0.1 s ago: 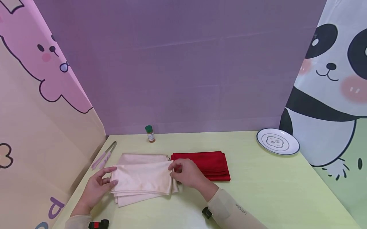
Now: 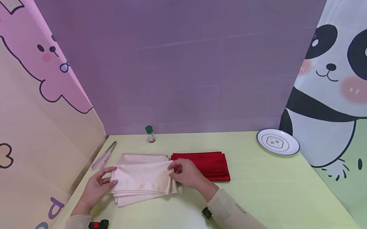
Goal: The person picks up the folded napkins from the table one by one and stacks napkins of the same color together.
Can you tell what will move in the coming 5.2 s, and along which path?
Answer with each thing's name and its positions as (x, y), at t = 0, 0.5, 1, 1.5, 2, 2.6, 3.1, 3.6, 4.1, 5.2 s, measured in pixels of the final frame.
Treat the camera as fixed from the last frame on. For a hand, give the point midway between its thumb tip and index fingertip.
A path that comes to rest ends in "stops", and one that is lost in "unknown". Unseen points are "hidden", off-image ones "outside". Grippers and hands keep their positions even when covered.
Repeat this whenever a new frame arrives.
pale pink folded napkin: (143, 180) (142, 178) (142, 173) (142, 169) stops
left hand: (127, 173) (126, 170) (128, 166) (127, 161) (128, 158) (128, 153) (130, 154) (130, 156) (130, 158) (131, 160)
right hand: (177, 170) (177, 169) (177, 166) (175, 161) (173, 158) (171, 157) (171, 158) (171, 160) (171, 162) (172, 164)

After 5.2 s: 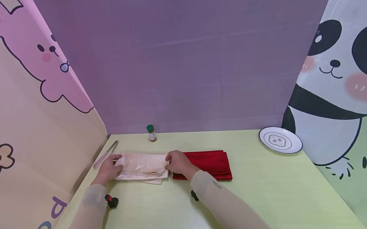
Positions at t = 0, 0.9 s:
left hand: (132, 160) (133, 152)

